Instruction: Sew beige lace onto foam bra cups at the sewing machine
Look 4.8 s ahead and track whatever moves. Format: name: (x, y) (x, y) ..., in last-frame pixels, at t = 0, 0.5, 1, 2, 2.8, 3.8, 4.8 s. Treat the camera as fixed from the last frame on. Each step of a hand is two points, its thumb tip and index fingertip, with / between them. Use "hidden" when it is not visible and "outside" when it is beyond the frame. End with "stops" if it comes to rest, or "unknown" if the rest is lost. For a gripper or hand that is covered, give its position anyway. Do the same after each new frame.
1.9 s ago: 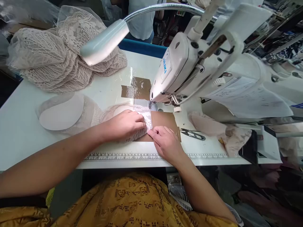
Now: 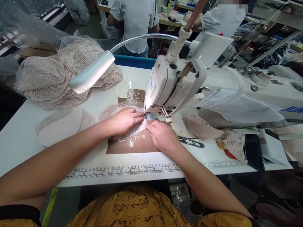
foam bra cup with beige lace: (124, 122) (123, 117) (122, 114) (128, 137) (127, 136) (128, 124) (127, 123)
right hand: (153, 131)/(146, 128) (154, 129)/(145, 123) (152, 127)/(145, 121) (153, 127)/(146, 123) (153, 130)/(145, 126) (148, 133)/(143, 131) (144, 135)/(141, 132)

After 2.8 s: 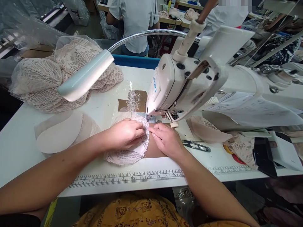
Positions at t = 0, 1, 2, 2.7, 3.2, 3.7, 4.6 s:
foam bra cup with beige lace: (128, 140) (129, 128) (128, 127) (129, 128) (129, 128) (129, 125) (131, 121)
left hand: (143, 138)/(142, 136) (139, 127)/(144, 122) (121, 112)/(114, 114) (134, 126)/(134, 125) (134, 127)/(132, 127) (134, 123)/(133, 123) (132, 120)/(130, 118)
right hand: (155, 133)/(147, 129) (150, 137)/(145, 134) (146, 140)/(143, 136) (153, 135)/(145, 133) (156, 135)/(146, 131) (156, 132)/(147, 128) (157, 132)/(147, 127)

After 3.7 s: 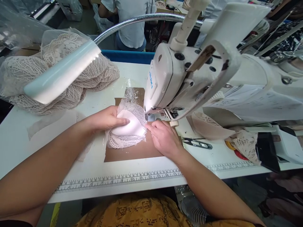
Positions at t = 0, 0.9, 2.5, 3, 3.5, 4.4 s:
foam bra cup with beige lace: (127, 125) (128, 120) (126, 115) (124, 119) (123, 120) (122, 117)
left hand: (132, 123)/(130, 122) (129, 120)/(128, 118) (140, 130)/(141, 129) (144, 131)/(146, 125) (145, 130)/(146, 124) (142, 131)/(145, 126)

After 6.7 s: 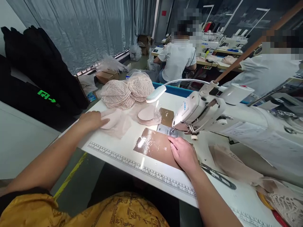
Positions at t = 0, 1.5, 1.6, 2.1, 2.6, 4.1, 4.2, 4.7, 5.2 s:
foam bra cup with beige lace: hidden (153, 155) (153, 154) (152, 153) (152, 145) (149, 144) stops
right hand: (173, 143)/(168, 138) (170, 145)/(169, 139) (169, 145)/(169, 138) (170, 144)/(170, 140) (173, 143)/(170, 139) (172, 142)/(171, 143) (173, 140)/(170, 140) (175, 140)/(171, 140) (170, 141)/(170, 145)

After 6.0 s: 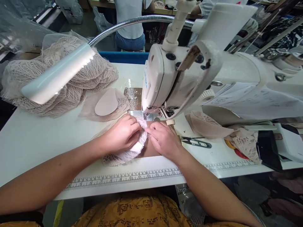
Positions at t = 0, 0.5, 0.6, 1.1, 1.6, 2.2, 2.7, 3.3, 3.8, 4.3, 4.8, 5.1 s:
foam bra cup with beige lace: (125, 141) (124, 133) (124, 133) (124, 133) (125, 131) (127, 126) (127, 122) (127, 120) (127, 120) (127, 120) (124, 120) (122, 121)
left hand: (140, 133)/(141, 133) (139, 127)/(141, 124) (141, 130)/(144, 126) (141, 133)/(145, 126) (138, 130)/(145, 123) (139, 128)/(145, 122) (139, 125)/(143, 117) (133, 135)/(130, 135) (132, 130)/(127, 131) (131, 122)/(122, 127) (128, 120)/(122, 124) (128, 123)/(122, 125)
right hand: (152, 132)/(146, 133) (153, 129)/(145, 124) (154, 129)/(146, 124) (153, 129)/(145, 126) (151, 127)/(146, 125) (153, 129)/(145, 127) (152, 128)/(144, 123) (149, 134)/(142, 133) (148, 134)/(141, 133) (150, 135)/(142, 135) (135, 136)/(134, 130) (127, 129)/(129, 129)

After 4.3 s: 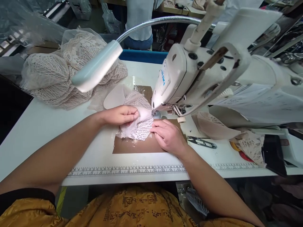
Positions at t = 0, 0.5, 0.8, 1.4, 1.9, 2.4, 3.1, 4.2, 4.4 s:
left hand: (141, 118)/(132, 122) (138, 116)/(131, 119) (138, 119)/(131, 120) (139, 132)/(137, 127) (142, 125)/(136, 129) (145, 126)/(142, 128) (147, 131)/(154, 120) (146, 133)/(152, 124) (146, 133)/(152, 124)
right hand: (158, 131)/(150, 132) (144, 132)/(142, 126) (136, 124)/(138, 125) (155, 132)/(150, 132) (157, 130)/(148, 126) (159, 129)/(150, 127) (159, 128)/(151, 126) (158, 131)/(150, 129) (159, 131)/(150, 129)

